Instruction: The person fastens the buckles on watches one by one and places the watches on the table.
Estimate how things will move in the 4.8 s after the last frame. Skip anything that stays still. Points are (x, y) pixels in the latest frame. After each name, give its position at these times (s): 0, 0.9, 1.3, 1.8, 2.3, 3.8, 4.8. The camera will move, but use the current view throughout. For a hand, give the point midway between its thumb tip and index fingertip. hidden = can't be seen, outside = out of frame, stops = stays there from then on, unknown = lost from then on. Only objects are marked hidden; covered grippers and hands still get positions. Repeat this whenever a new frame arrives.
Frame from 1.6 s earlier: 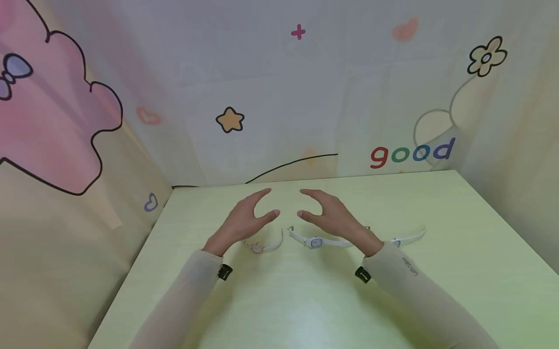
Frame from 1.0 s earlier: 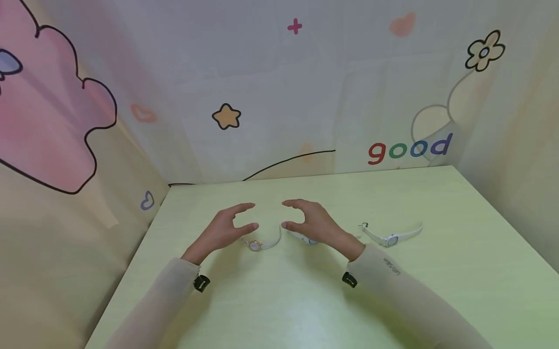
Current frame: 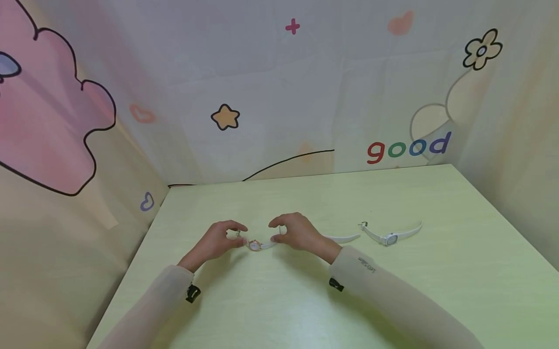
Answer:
white watch with round rose-gold face: (254, 245) (255, 246) (254, 245) (254, 244) (253, 237) (268, 213) (285, 199)
left hand: (252, 232) (254, 237) (253, 240) (252, 240) (250, 234) (263, 214) (278, 200)
right hand: (274, 229) (272, 235) (274, 237) (277, 235) (275, 229) (292, 207) (309, 186)

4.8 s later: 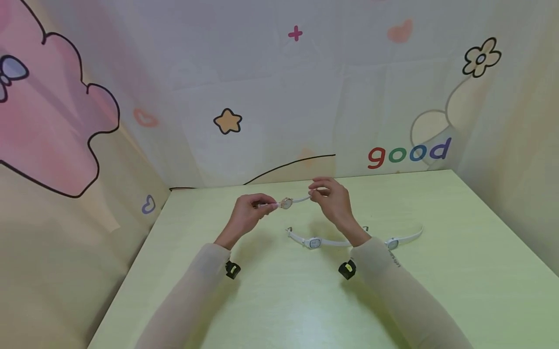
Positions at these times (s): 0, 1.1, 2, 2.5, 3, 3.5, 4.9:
white watch with round rose-gold face: (286, 203) (296, 203) (298, 203) (301, 203) (302, 204) (303, 205) (298, 207)
left hand: (280, 204) (284, 188) (287, 182) (293, 181) (297, 180) stops
right hand: (311, 189) (320, 182) (317, 180) (315, 180) (311, 185) (310, 185) (308, 189)

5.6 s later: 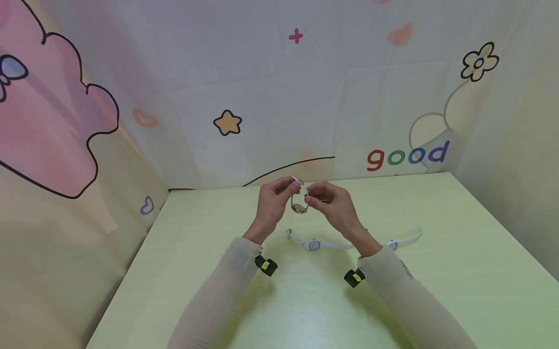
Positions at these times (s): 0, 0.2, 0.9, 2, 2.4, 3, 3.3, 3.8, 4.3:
left hand: (302, 182) (302, 183) (303, 185) (306, 190) stops

